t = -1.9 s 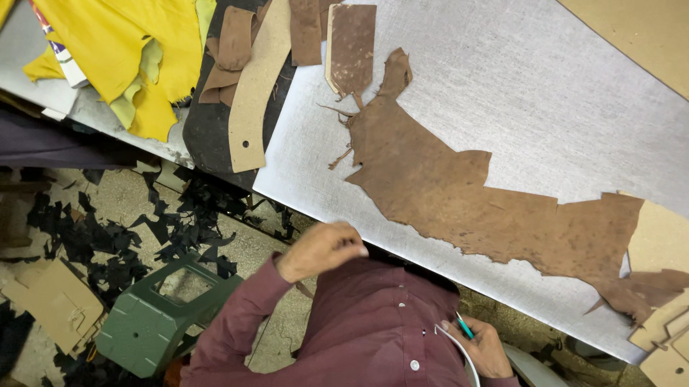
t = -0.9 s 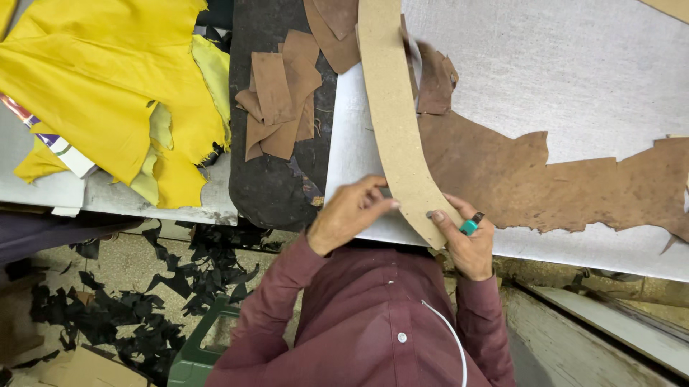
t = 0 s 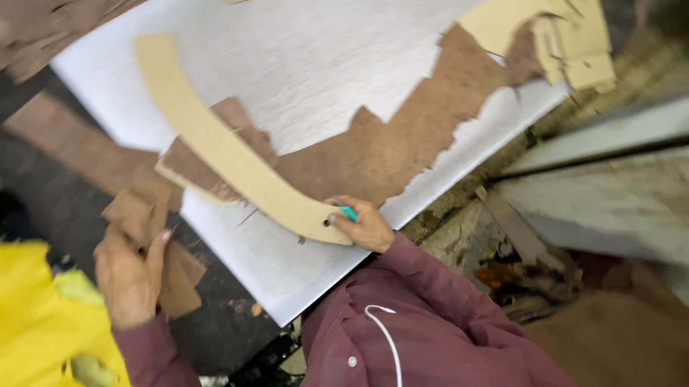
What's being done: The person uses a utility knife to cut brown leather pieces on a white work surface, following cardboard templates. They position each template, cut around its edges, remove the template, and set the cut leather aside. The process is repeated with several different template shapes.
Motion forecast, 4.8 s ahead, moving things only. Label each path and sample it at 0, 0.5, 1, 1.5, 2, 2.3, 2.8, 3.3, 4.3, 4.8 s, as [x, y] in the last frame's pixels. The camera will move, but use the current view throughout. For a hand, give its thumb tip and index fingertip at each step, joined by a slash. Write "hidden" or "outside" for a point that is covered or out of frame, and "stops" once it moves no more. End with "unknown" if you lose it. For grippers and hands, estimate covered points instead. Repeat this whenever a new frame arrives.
teal utility knife: [348, 212] [438, 186] [578, 71] [605, 36] outside outside outside [562, 35] [613, 14] [580, 22]
long curved cardboard template: [221, 151] [229, 158] hidden hidden hidden hidden [237, 155] stops
labelled flared cardboard template: hidden hidden hidden hidden hidden hidden hidden hidden [551, 40] [517, 7]
triangular cardboard template: [497, 22] [497, 22] [497, 22] [470, 43] outside outside stops
stack of large cardboard templates: [584, 38] [584, 38] [582, 16] outside outside outside outside outside stops
bunch of small leather pieces: [156, 236] [153, 219] stops
left hand: [167, 233]/[114, 225] [316, 248]/[293, 213] [475, 113]/[469, 83] [454, 73]/[436, 25] outside [516, 37]/outside [492, 58]/[502, 34] [506, 66]/[504, 29] [460, 53]/[464, 30] [386, 96]/[363, 75]
right hand: [330, 218]/[326, 204] [429, 180]/[436, 164] [557, 73]/[596, 55] [586, 43]/[591, 42] [628, 10]/[631, 5] outside/[627, 2] [601, 1]/[610, 0] [552, 37]/[557, 28] [588, 33]/[584, 31] [553, 28]/[548, 28]

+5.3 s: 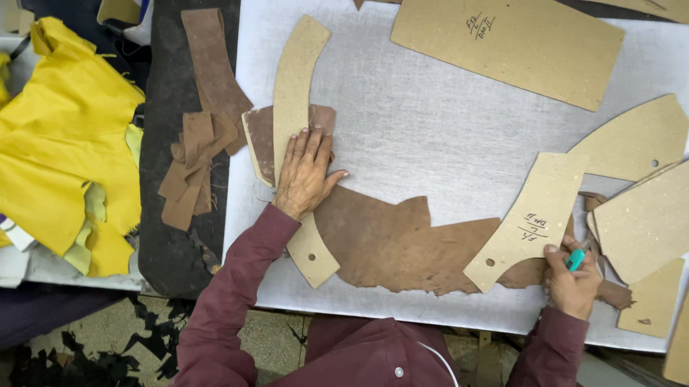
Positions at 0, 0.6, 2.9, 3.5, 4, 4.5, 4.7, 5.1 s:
teal utility knife: [576, 259] [581, 281] [574, 282] [602, 292] outside outside [557, 341] [561, 257]
labelled flared cardboard template: [536, 220] [540, 242] [533, 244] [548, 248] [666, 323] [611, 324] [489, 348] [471, 276]
left hand: [346, 172]/[327, 132] [385, 7]/outside unknown
right hand: [562, 248]/[571, 241] [560, 261]/[568, 264] [555, 262]/[561, 267] [581, 275]/[585, 268] [672, 366]/[669, 356] [634, 372]/[632, 359] [537, 345]/[527, 330] [558, 261]/[557, 252]

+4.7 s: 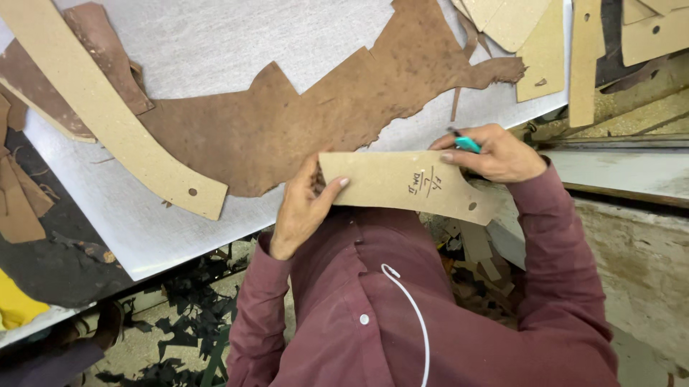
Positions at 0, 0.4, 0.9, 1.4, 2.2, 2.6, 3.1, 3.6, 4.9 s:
teal utility knife: [466, 143] [423, 49] [447, 120] [424, 95] [459, 120] [455, 128] [460, 130] [457, 132] [334, 164]
labelled flared cardboard template: [407, 183] [372, 126] [351, 123] [344, 113] [350, 111] [351, 112] [351, 113] [352, 114] [363, 100]
left hand: [340, 179]/[328, 148] [299, 153]/[297, 151] [282, 161]/[263, 151] [312, 169]/[281, 142] [306, 181]/[283, 153] [307, 183]/[283, 154] [308, 184]/[284, 155] [306, 183]/[282, 152] [304, 151]/[326, 112]
right hand: [450, 156]/[439, 149] [422, 55]/[419, 45] [437, 134]/[442, 98] [433, 117]/[431, 72] [450, 117]/[442, 98] [445, 122]/[442, 103] [448, 128]/[442, 110] [446, 130]/[440, 112] [362, 163]/[341, 156]

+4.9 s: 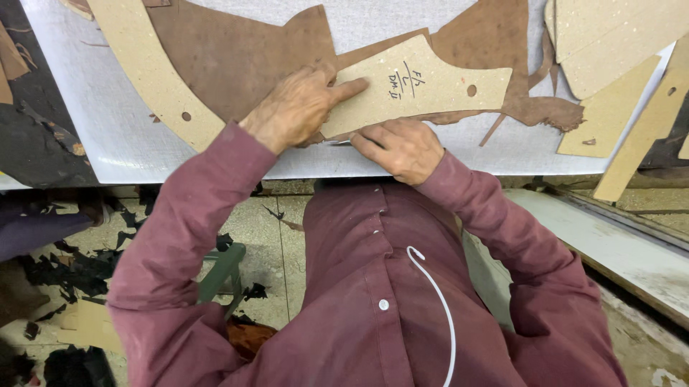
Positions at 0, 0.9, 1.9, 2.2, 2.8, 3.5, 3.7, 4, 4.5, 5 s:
teal utility knife: [347, 142] [542, 116] [505, 82] [494, 94] [434, 46] [464, 79] [582, 78] [563, 70] [352, 77] [495, 29]
labelled flared cardboard template: [404, 84] [389, 91] [386, 88] [387, 90] [382, 87] [380, 93] [383, 89] [390, 88] [412, 85] [392, 96]
triangular leather offcut: hidden hidden hidden hidden hidden hidden [482, 38] [517, 26] [509, 25] [509, 25]
left hand: [320, 114]/[360, 82] [322, 113]/[382, 79] [389, 138]/[424, 88] [390, 140]/[424, 91] [393, 126]/[412, 69] [379, 123]/[400, 75] [374, 122]/[398, 75] [377, 129]/[399, 88] [420, 194]/[399, 127] [409, 200]/[398, 121]
right hand: [376, 152]/[357, 137] [559, 124]/[556, 114] [497, 103]/[515, 82] [486, 133]/[498, 103] [442, 65]/[447, 47] [483, 91]/[474, 73] [551, 83]/[538, 66] [568, 80]/[569, 69] [332, 93]/[313, 79] [433, 49]/[416, 39]

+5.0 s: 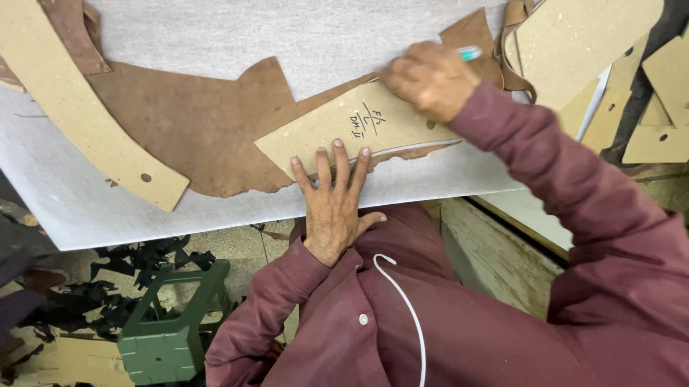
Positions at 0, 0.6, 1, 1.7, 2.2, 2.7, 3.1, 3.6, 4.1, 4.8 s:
teal utility knife: [447, 59] [302, 164] [348, 180] [412, 203] [436, 150] [457, 170] [591, 175] [400, 119] [434, 112] [334, 79]
long curved cardboard template: [70, 105] [70, 105] [70, 105] [70, 105] [70, 105] [70, 105] [70, 105] [70, 105] [70, 105] [10, 96]
labelled flared cardboard template: [355, 124] [367, 117] [381, 115] [367, 120] [399, 153] [389, 176] [546, 94] [313, 128] outside outside
flared cut leather piece: hidden hidden hidden hidden [337, 111] [357, 113] [329, 124] [262, 164] outside outside
thin ragged leather strip: [407, 154] [407, 154] [407, 154] [407, 154] [407, 154] [407, 154] [407, 154] [399, 145] [388, 134] [386, 184]
left hand: [383, 221]/[364, 149] [310, 103]/[344, 76] [317, 114]/[366, 80] [345, 181]/[335, 123] [359, 199]/[355, 149] [293, 146]/[273, 129] [260, 150]/[242, 133] [232, 132]/[232, 112] outside [135, 158]/[65, 116]
right hand: [391, 78]/[373, 71] [318, 180]/[312, 160] [289, 164]/[279, 147] [404, 201]/[414, 183] [421, 161]/[442, 114] [433, 187]/[456, 166] [548, 158]/[566, 154] [377, 134]/[378, 122] [412, 106]/[419, 98] [315, 85]/[330, 78]

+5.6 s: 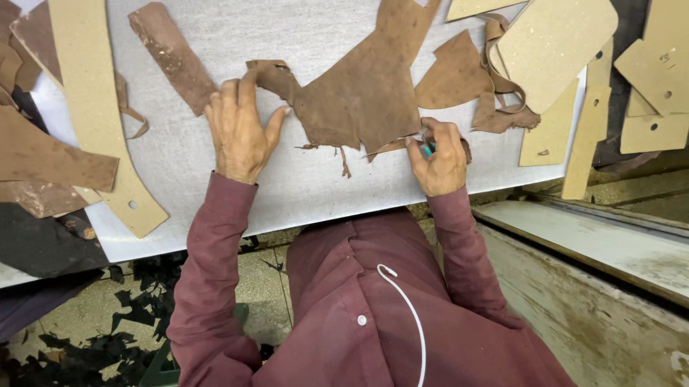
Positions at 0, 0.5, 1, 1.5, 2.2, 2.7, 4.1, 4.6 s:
teal utility knife: [426, 147] [430, 131] [353, 213] [355, 175] [413, 132] [367, 163] [417, 144] [370, 174]
large brown leather piece: [361, 97] [354, 94] [312, 151] [300, 162] [296, 153] [310, 166] stops
narrow cardboard strip template: [586, 143] [586, 143] [586, 143] [586, 143] [586, 143] [586, 143] [340, 140] [304, 137]
left hand: [282, 115]/[251, 81] [290, 107]/[282, 112] [241, 146]/[248, 121] [229, 147]/[241, 111] [395, 204]/[368, 138] [296, 174]/[242, 127] [250, 176]/[232, 145] [254, 159]/[248, 146]
right hand: [409, 140]/[424, 119] [427, 123]/[424, 99] [357, 207]/[346, 189] [345, 171]/[355, 141] [399, 119]/[405, 119] [365, 164]/[375, 129] [401, 144]/[398, 130] [360, 163]/[367, 148]

